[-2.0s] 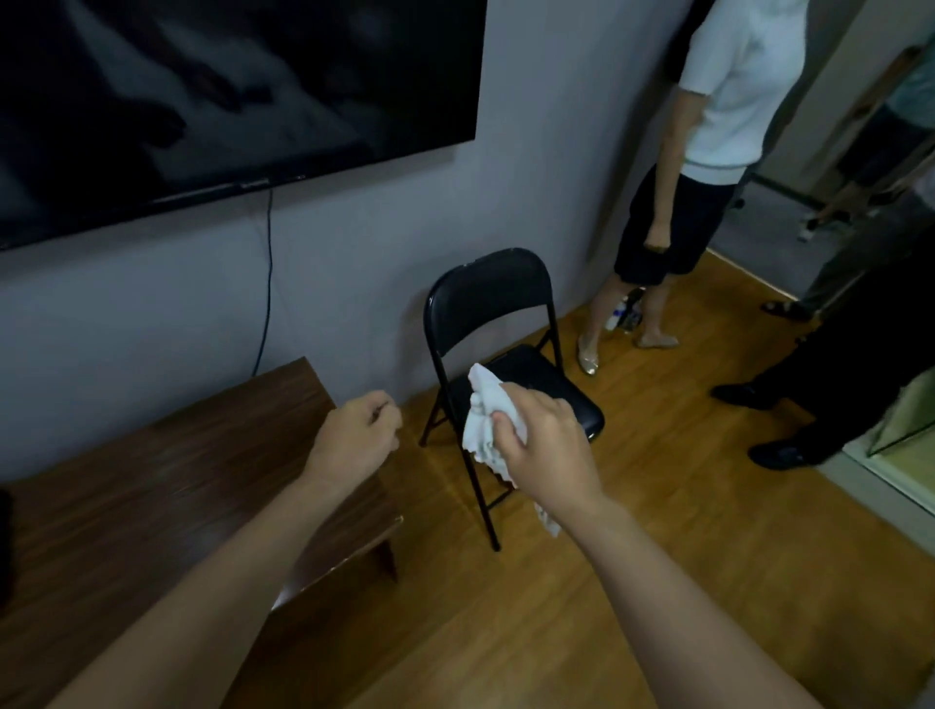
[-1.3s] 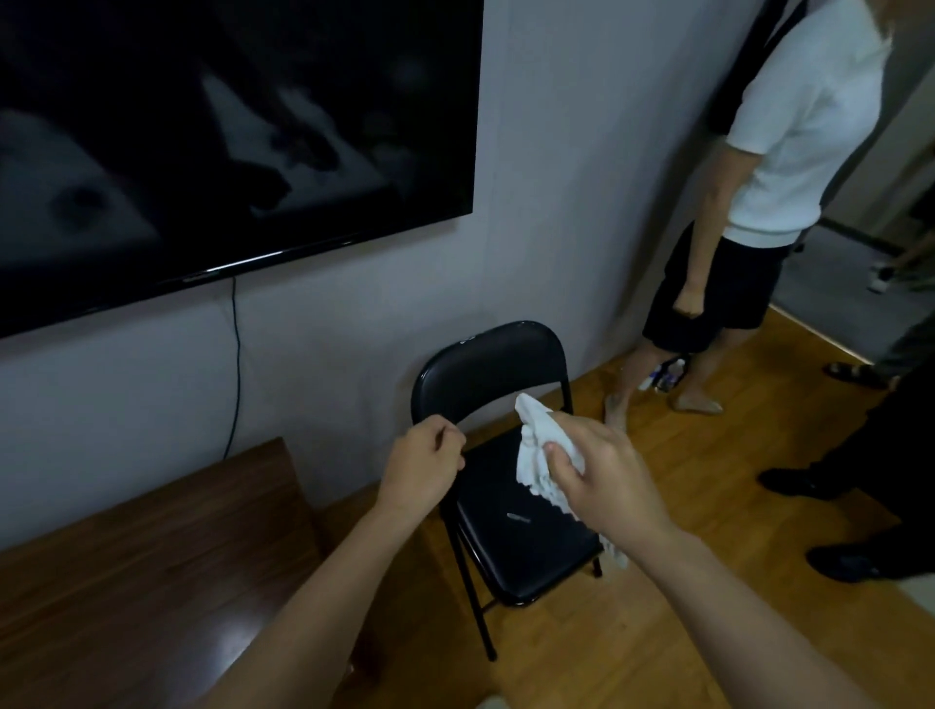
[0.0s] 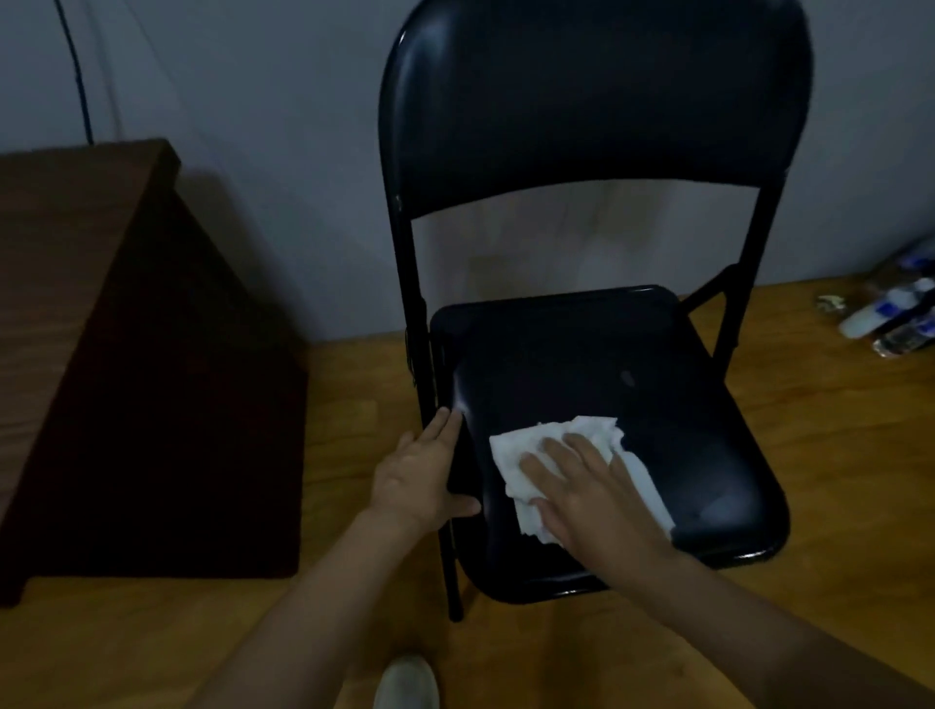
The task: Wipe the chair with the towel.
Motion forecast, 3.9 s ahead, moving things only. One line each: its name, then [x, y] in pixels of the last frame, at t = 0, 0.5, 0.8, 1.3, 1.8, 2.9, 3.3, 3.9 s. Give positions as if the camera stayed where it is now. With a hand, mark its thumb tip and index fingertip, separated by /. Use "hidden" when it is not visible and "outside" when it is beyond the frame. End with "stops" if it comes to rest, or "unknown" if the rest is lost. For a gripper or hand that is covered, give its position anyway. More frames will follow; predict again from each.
white towel: [573, 477] [542, 348] [607, 479] [564, 377] [625, 516] [654, 525] [545, 351] [532, 411]
left hand: [476, 505]/[455, 405] [477, 500]/[454, 403] [478, 504]/[454, 403] [480, 507]/[462, 394] [479, 507]/[459, 394] [479, 507]/[460, 391] [480, 511]/[456, 391] [463, 419]/[431, 361]
right hand: [546, 516]/[532, 468] [507, 366]/[497, 325] [589, 539]/[559, 468] [531, 400]/[521, 357] [601, 568]/[571, 502] [655, 607]/[614, 526] [514, 377]/[499, 326] [504, 450]/[473, 404]

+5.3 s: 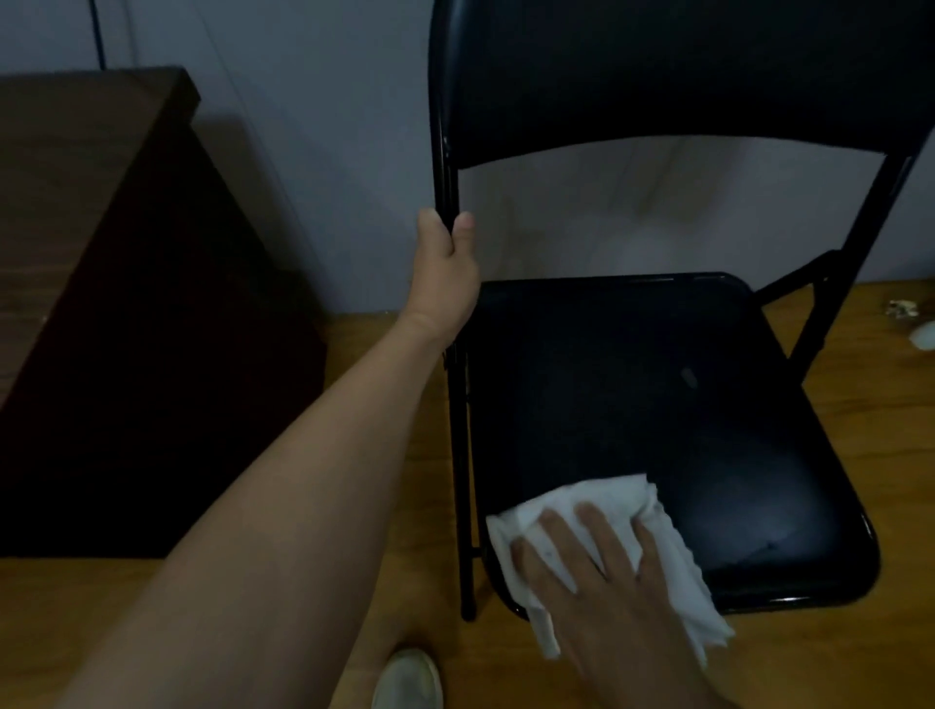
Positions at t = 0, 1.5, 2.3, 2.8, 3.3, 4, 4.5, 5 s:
white towel: [602, 563] [802, 446] [664, 366] [797, 545] [723, 314] [821, 538] [787, 452] [739, 305]
left hand: [461, 213]/[457, 232] [606, 446]/[601, 374] [545, 473]/[558, 361] [568, 460]/[598, 345] [566, 453]/[598, 345] [640, 458]/[667, 368] stops
right hand: [551, 602]/[531, 548] [734, 453]/[735, 395] [611, 383]/[609, 326] [731, 573]/[719, 495] [669, 336]/[674, 278] [754, 556]/[745, 485] [735, 489]/[731, 401] [704, 311]/[699, 269]

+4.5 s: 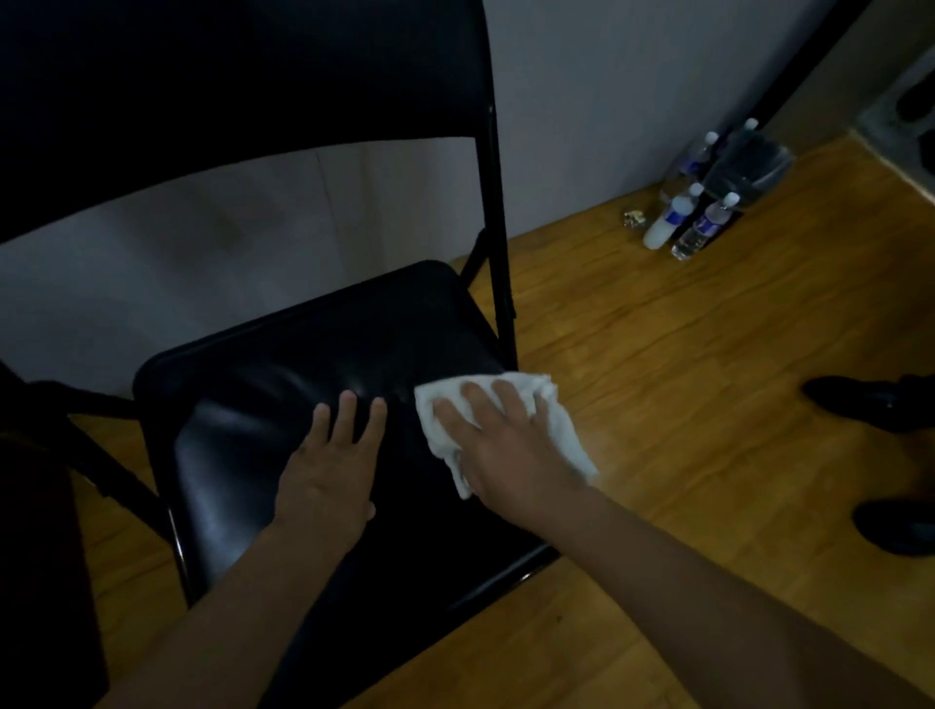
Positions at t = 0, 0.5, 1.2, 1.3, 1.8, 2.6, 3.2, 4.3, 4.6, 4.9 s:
white towel: [500, 430] [431, 298] [466, 480] [479, 517] [546, 542] [418, 294] [520, 539] [231, 371] [246, 551] [217, 540]
left hand: [371, 497]/[375, 389] [370, 496]/[373, 389] [375, 414]/[430, 422] [434, 466]/[433, 450] [338, 473]/[286, 385] [343, 475]/[283, 378] [343, 478]/[285, 382] [192, 492]/[166, 448] [81, 459]/[64, 386] [99, 444]/[83, 407]
right hand: [469, 481]/[443, 400] [400, 316]/[387, 272] [537, 469]/[517, 462] [602, 456]/[588, 424] [488, 570]/[490, 495] [368, 301]/[387, 270] [483, 619]/[458, 536] [181, 420]/[162, 377] [226, 642]/[167, 605] [191, 627]/[181, 585]

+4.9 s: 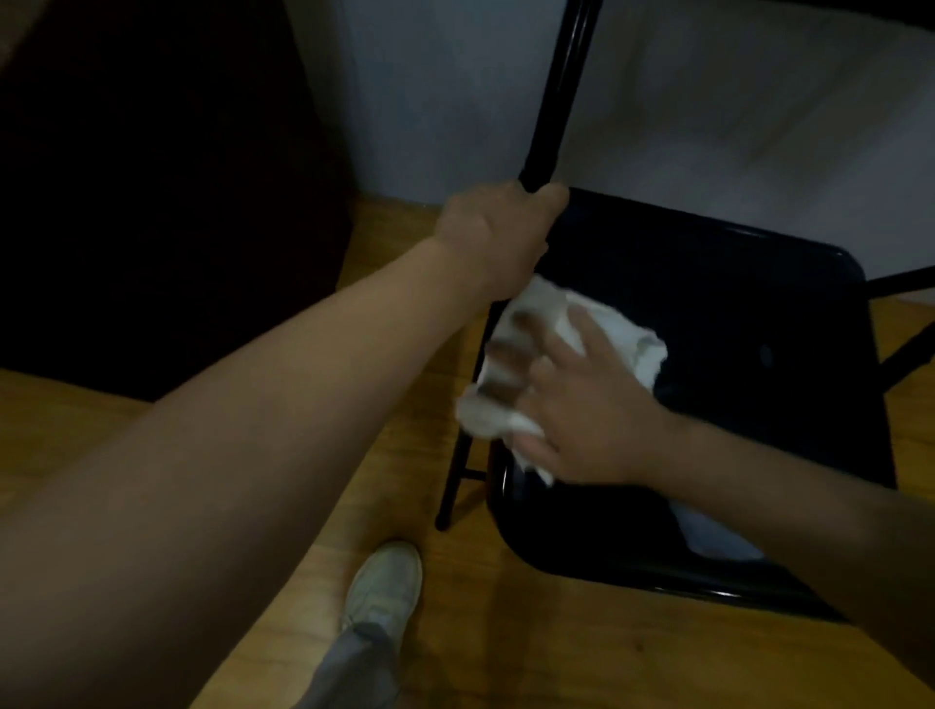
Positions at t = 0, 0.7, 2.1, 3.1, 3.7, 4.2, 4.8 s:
white towel: [555, 373] [604, 335] [889, 446] [684, 200] outside outside outside
left hand: [540, 232]/[544, 194] [529, 243]/[539, 213] [682, 399]/[698, 352] [614, 297]/[624, 286] [529, 159]/[546, 154] [555, 113]/[563, 96] outside
right hand: [510, 425]/[492, 386] [566, 375]/[549, 329] [840, 422]/[849, 378] [696, 145]/[657, 178] [573, 120]/[532, 16] outside outside

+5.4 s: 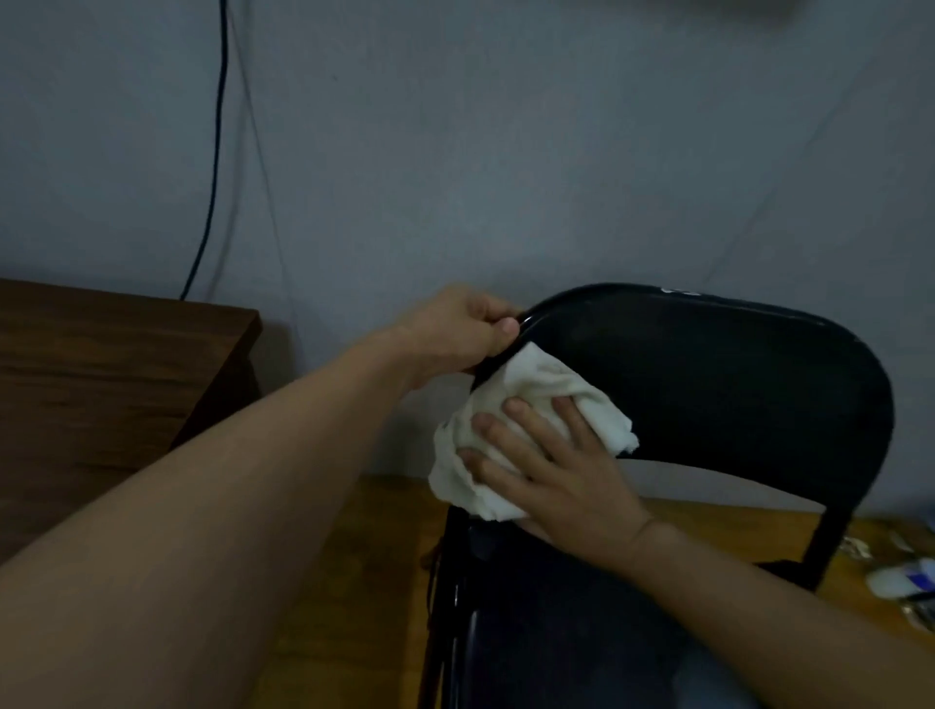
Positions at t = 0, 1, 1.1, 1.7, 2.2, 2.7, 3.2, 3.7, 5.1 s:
white towel: [526, 430] [710, 313] [642, 312] [840, 343] [750, 318] [716, 310] [736, 302] [804, 298] [820, 331]
left hand: [509, 326]/[531, 328] [507, 328]/[538, 336] [505, 329]/[524, 345] [623, 303]/[620, 300] [622, 305]/[604, 295] [615, 304]/[605, 306] [623, 307]/[608, 304] [623, 309]/[616, 306] [615, 307]/[612, 308]
right hand: [498, 494]/[472, 437] [668, 281]/[671, 305] [595, 288]/[606, 293] [807, 299]/[793, 323] [704, 310]/[694, 304] [686, 330]/[657, 299] [709, 331]/[674, 285] [773, 326]/[726, 284] [781, 346]/[770, 313]

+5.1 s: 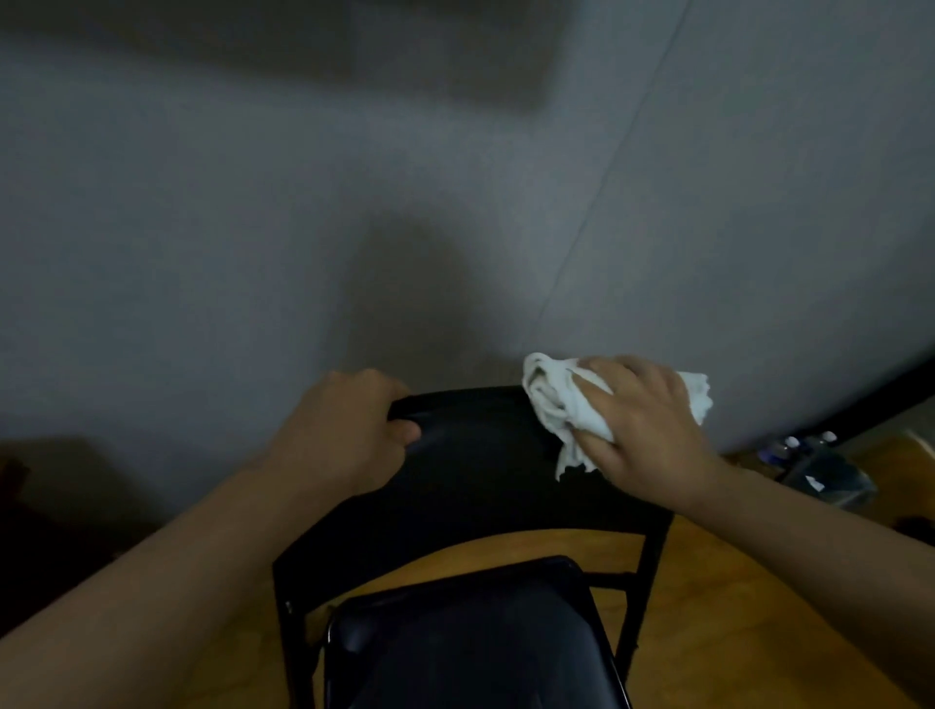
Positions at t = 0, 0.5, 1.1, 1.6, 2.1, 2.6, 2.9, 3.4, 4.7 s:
white towel: [606, 408] [550, 386] [491, 405] [611, 405] [572, 412] [645, 435] [663, 436] [662, 470] [672, 488]
left hand: [412, 421]/[415, 414] [409, 418]/[409, 412] [408, 421]/[414, 402] [416, 421]/[396, 431] [403, 438]/[400, 426] [599, 372]/[561, 406] [599, 375]/[561, 409] [599, 371]/[548, 404] [586, 375]/[567, 408]
right hand: [573, 430]/[569, 386] [507, 431]/[487, 366] [509, 387]/[488, 312] [555, 418]/[543, 376] [536, 422]/[537, 371] [661, 436]/[661, 400] [658, 445]/[670, 393] [651, 505]/[653, 448] [683, 481]/[672, 449]

